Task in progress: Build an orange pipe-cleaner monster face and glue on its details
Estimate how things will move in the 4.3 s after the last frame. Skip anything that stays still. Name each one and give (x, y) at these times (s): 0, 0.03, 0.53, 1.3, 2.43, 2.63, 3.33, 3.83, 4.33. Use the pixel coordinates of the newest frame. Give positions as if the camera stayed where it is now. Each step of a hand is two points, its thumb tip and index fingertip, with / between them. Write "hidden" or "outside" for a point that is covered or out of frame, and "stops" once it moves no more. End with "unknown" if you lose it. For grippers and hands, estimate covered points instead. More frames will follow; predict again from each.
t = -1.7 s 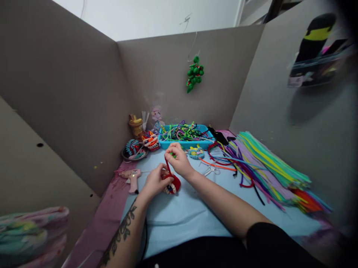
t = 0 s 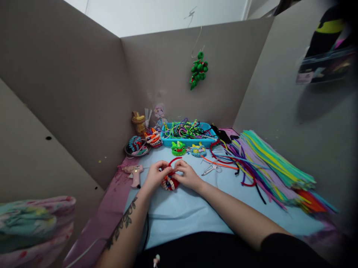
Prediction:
orange pipe-cleaner monster face with red stem: (171, 182) (170, 182) (170, 182) (175, 182) (172, 183) (172, 184) (173, 177) (172, 173) (170, 173)
left hand: (171, 169)/(170, 169) (171, 169)/(170, 169) (169, 173)/(171, 169) (172, 178)/(173, 166) (174, 173)/(172, 168) (170, 173)/(170, 171) (169, 172)/(166, 163) (178, 181)/(169, 161) (175, 179)/(166, 161)
right hand: (173, 174)/(171, 174) (172, 175)/(171, 174) (173, 173)/(171, 172) (174, 169)/(174, 169) (172, 176)/(173, 176) (172, 176)/(173, 175) (177, 168)/(177, 169) (173, 165)/(175, 165) (174, 167)/(175, 166)

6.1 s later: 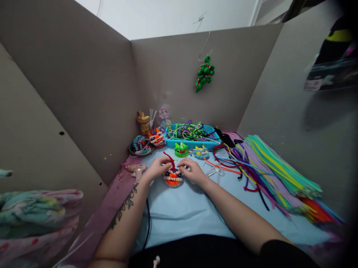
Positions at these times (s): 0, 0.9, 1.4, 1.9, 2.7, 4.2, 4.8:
orange pipe-cleaner monster face with red stem: (173, 178) (176, 178) (176, 177) (175, 178) (175, 179) (174, 179) (175, 148)
left hand: (172, 165)/(174, 165) (176, 170)/(174, 164) (177, 170)/(174, 162) (178, 170)/(177, 169) (177, 169)/(177, 167) (162, 161)/(160, 156) (156, 157)/(154, 155)
right hand: (181, 168)/(177, 169) (175, 164)/(174, 164) (173, 161)/(174, 161) (173, 157)/(174, 156) (178, 145)/(176, 144) (173, 166)/(171, 164) (173, 126)/(177, 129)

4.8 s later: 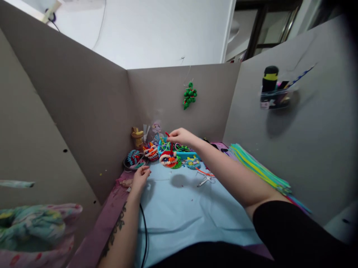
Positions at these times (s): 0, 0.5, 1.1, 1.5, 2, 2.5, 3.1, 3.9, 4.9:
orange pipe-cleaner monster face with red stem: (169, 159) (175, 123) (175, 141) (169, 190) (168, 186) (171, 186) (169, 188) (166, 190) (167, 191)
left hand: (152, 169)/(149, 168) (150, 169)/(149, 168) (155, 168)/(156, 166) (152, 167)/(157, 166) (165, 200)/(166, 177) (169, 197)/(169, 178) (168, 199)/(168, 176) (167, 179)/(168, 181) (162, 183)/(165, 183)
right hand: (167, 140)/(170, 142) (169, 93)/(171, 95) (167, 117)/(169, 119) (162, 163)/(164, 165) (175, 195)/(170, 181) (174, 194)/(170, 176) (172, 196)/(170, 178) (174, 187)/(169, 186) (173, 188)/(166, 185)

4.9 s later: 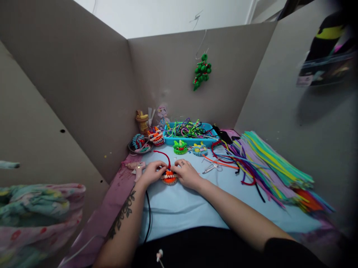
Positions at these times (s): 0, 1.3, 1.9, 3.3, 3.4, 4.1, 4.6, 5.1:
orange pipe-cleaner monster face with red stem: (169, 177) (168, 177) (169, 175) (169, 175) (169, 175) (170, 166) (169, 169) (167, 177)
pink hot glue gun: (138, 168) (138, 168) (138, 168) (190, 157) (199, 158) (196, 158) (193, 166) (188, 175)
left hand: (166, 168)/(168, 168) (163, 169)/(169, 171) (151, 162)/(153, 161) (185, 175)/(181, 166) (184, 177)/(182, 169) (162, 151)/(161, 154) (161, 154)/(160, 157) (160, 162)/(158, 166)
right hand: (177, 173)/(170, 170) (178, 172)/(171, 171) (180, 168)/(175, 170) (186, 164)/(178, 160) (195, 158)/(188, 157) (190, 163)/(186, 163) (188, 173)/(184, 170) (187, 187)/(183, 186)

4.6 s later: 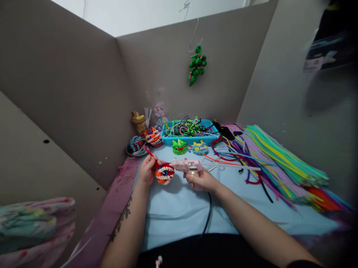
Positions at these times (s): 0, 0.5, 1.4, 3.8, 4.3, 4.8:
orange pipe-cleaner monster face with red stem: (164, 174) (161, 185) (161, 185) (172, 177) (166, 176) (167, 176)
pink hot glue gun: (190, 169) (185, 180) (184, 183) (188, 164) (187, 162) (183, 164)
left hand: (157, 158)/(156, 160) (155, 166)/(154, 171) (156, 167)/(155, 171) (167, 168)/(169, 174) (163, 159)/(164, 163) (157, 157)/(166, 161)
right hand: (186, 176)/(182, 173) (185, 192)/(181, 190) (185, 195)/(178, 191) (177, 172)/(177, 163) (180, 168)/(180, 160) (175, 170)/(173, 158)

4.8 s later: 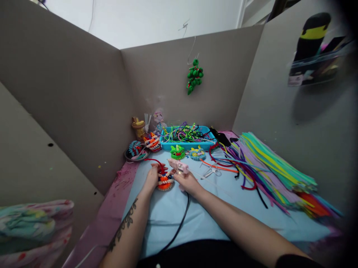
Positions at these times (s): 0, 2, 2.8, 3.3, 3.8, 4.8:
pink hot glue gun: (181, 169) (181, 169) (130, 179) (129, 182) stops
left hand: (156, 162)/(165, 166) (168, 199)/(166, 184) (120, 189)/(122, 187) (157, 187)/(161, 176) (165, 192)/(156, 171) (154, 180)/(155, 174)
right hand: (173, 175)/(171, 163) (175, 177)/(170, 170) (177, 172)/(172, 169) (178, 180)/(166, 175) (170, 187)/(165, 168) (173, 175)/(167, 174)

